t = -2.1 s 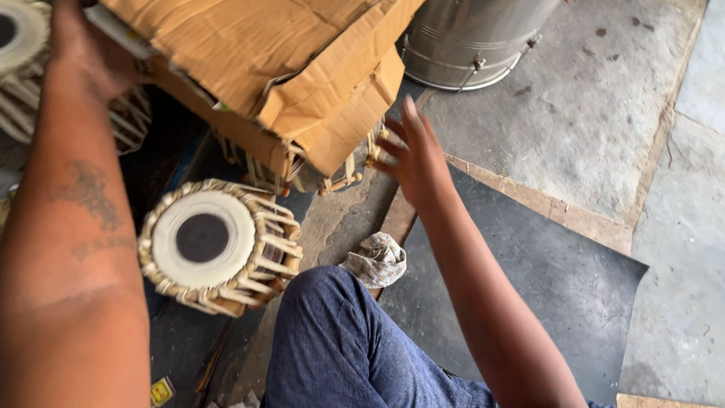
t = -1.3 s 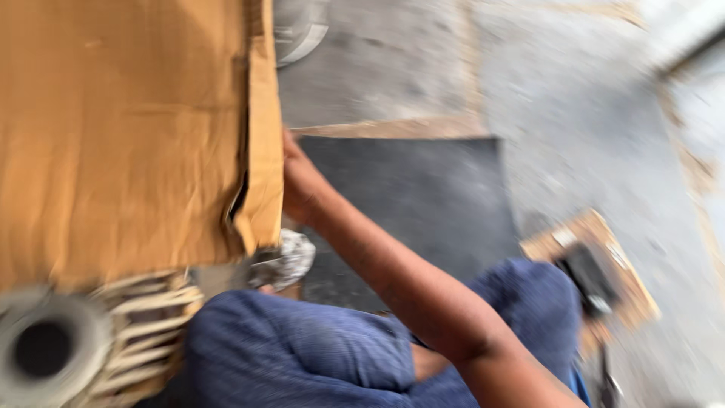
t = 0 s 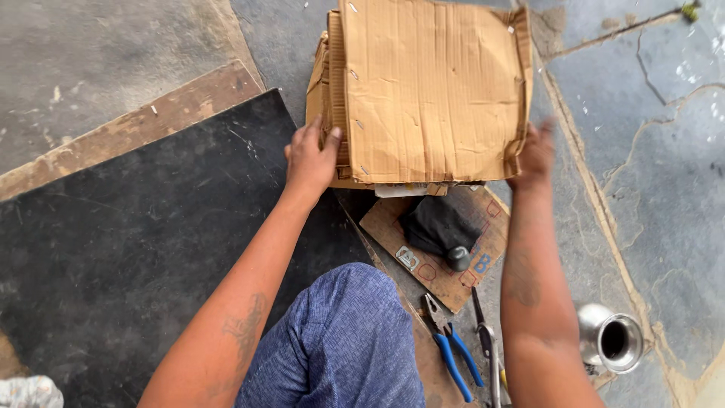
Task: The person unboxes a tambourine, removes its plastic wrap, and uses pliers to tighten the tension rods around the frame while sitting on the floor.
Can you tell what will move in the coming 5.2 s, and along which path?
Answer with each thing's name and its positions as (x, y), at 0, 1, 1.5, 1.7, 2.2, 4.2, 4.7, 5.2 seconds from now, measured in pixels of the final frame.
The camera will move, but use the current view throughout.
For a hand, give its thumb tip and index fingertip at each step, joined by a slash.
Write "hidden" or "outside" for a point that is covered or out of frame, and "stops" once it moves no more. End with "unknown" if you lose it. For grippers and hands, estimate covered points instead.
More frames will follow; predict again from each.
brown cardboard box: (368, 119) outside stops
flat cardboard sheet: (433, 91) (306, 288) (214, 340) (200, 344) (111, 374) hidden hidden hidden
orange tambourine: hidden hidden hidden hidden hidden (363, 301) (330, 339) (293, 404)
clear plastic bag: hidden hidden hidden hidden hidden (349, 290) (325, 335) (297, 401)
left hand: (342, 130)/(319, 112) outside/(133, 381) outside outside outside outside outside unknown
right hand: (544, 103)/(505, 96) (387, 198)/(379, 162) (297, 291)/(295, 254) (324, 305)/(322, 271) (345, 327)/(339, 275) (378, 288)/(364, 265) (344, 299)/(329, 273) (322, 322)/(322, 318)

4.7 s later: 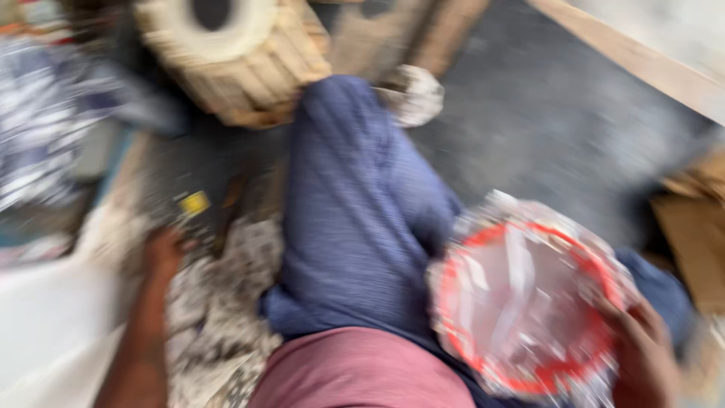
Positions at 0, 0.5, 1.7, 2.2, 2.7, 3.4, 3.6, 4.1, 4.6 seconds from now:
orange tambourine: (529, 306) (499, 304) (510, 259) (523, 266) (520, 269) (533, 271) (522, 301) (534, 295) (528, 303)
clear plastic bag: (529, 300) (526, 308) (547, 259) (558, 274) (588, 285) (582, 292) (555, 307) (574, 310) (611, 325)
right hand: (604, 308)/(598, 282) (598, 301)/(582, 296) (592, 386)/(592, 354) (659, 369)/(657, 356) outside (610, 354)/(614, 331) (569, 343)/(550, 319) (646, 383)/(621, 353) (653, 401)/(628, 363)

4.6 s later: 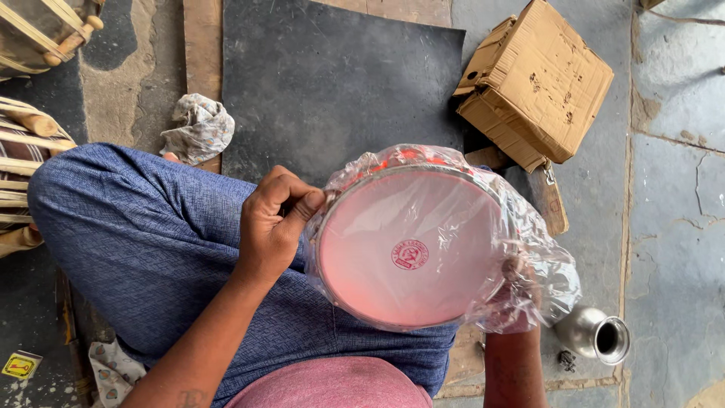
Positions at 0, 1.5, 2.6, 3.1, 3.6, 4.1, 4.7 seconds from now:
orange tambourine: (409, 244) (441, 242) (489, 235) (437, 208) (386, 233) (425, 232) (405, 239)
clear plastic bag: (436, 240) (436, 236) (364, 205) (177, 135) (194, 133) stops
left hand: (320, 194)/(315, 202) (302, 194)/(301, 200) (199, 148)/(191, 158) (87, 44)/(89, 20) (419, 200)/(435, 128) (453, 220)/(456, 151) (409, 241)/(405, 233)
right hand: (520, 263)/(495, 244) (520, 254)/(494, 224) (577, 243)/(550, 220) (521, 210)/(491, 185) (387, 278)/(421, 219) (432, 230)/(450, 205) (452, 259)/(466, 251)

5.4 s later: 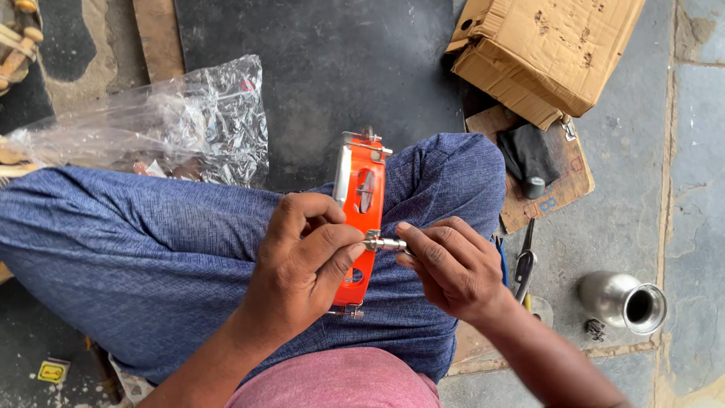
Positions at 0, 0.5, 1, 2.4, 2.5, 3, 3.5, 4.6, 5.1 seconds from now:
orange tambourine: (359, 224) (352, 224) (351, 226) (351, 241) (353, 238) (349, 237) (344, 243) (340, 246) (344, 229)
small metal tuning key: (397, 246) (398, 246) (396, 250) (391, 284) (394, 302) (411, 242) (392, 242) (395, 246) (399, 284)
left hand: (364, 250)/(358, 240) (357, 253)/(352, 243) (357, 255)/(351, 244) (364, 190)/(364, 176) (357, 208)/(356, 198) (354, 232)/(355, 220) (356, 239)/(356, 227) (349, 243)/(348, 233) (346, 288)/(349, 275)
right hand: (399, 249)/(404, 225) (400, 273)/(397, 236) (395, 268)/(395, 251) (402, 275)/(405, 296) (406, 293)/(410, 308) (421, 250)/(422, 244) (396, 246)/(402, 230) (403, 258)/(401, 244) (411, 270)/(420, 297)

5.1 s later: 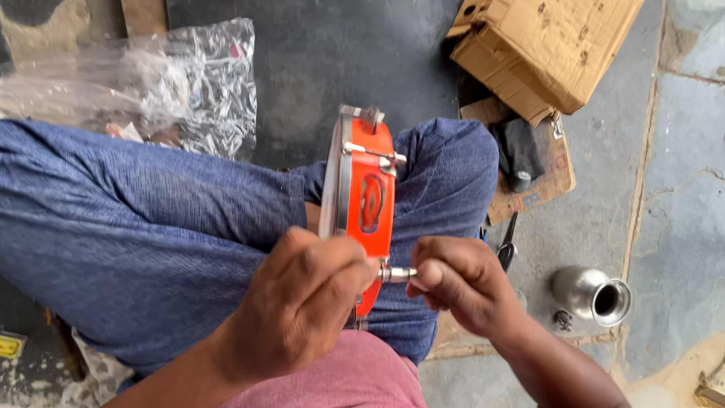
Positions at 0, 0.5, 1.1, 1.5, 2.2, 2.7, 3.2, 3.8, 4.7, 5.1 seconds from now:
orange tambourine: (360, 215) (347, 223) (373, 232) (377, 226) (374, 226) (371, 228) (372, 230) (368, 234) (364, 228) (366, 235)
small metal tuning key: (404, 274) (391, 287) (427, 234) (422, 227) (414, 218) (408, 225) (416, 238) (405, 230) (397, 231) (415, 244)
left hand: (359, 277)/(364, 263) (346, 193)/(352, 180) (382, 223)/(372, 192) (379, 210)/(370, 193) (377, 208)/(369, 193) (378, 211)/(366, 195) (384, 223)/(369, 207) (376, 223)/(362, 207) (371, 218)/(355, 200) (371, 217)/(355, 202)
right hand: (419, 261)/(424, 288) (410, 286)/(411, 299) (431, 232)/(439, 220) (423, 232)/(437, 216) (435, 199)/(436, 229) (423, 230)/(432, 211) (448, 216)/(439, 248) (438, 224)/(427, 254) (422, 246)/(432, 211) (456, 243)/(454, 268)

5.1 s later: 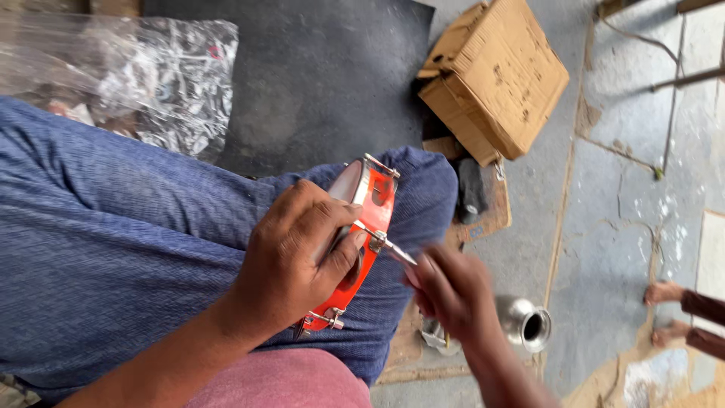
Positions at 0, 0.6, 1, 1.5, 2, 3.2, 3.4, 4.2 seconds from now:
orange tambourine: (352, 245) (369, 249) (385, 234) (419, 229) (354, 238) (352, 220) (347, 218) (376, 218)
small metal tuning key: (402, 256) (412, 303) hidden hidden hidden (364, 314) stops
left hand: (359, 227)/(345, 211) (393, 283)/(390, 256) (340, 334)/(258, 203) (358, 349)/(338, 246) (358, 260)/(356, 207) (337, 223)/(321, 209) (324, 223)/(309, 201) (349, 254)/(364, 189)
right hand: (426, 260)/(422, 284) (424, 288)/(416, 281) (478, 269)/(460, 250) (497, 276)/(489, 250) (353, 305)/(347, 290) (411, 296)/(409, 287) (460, 266)/(468, 263) (481, 312)/(472, 245)

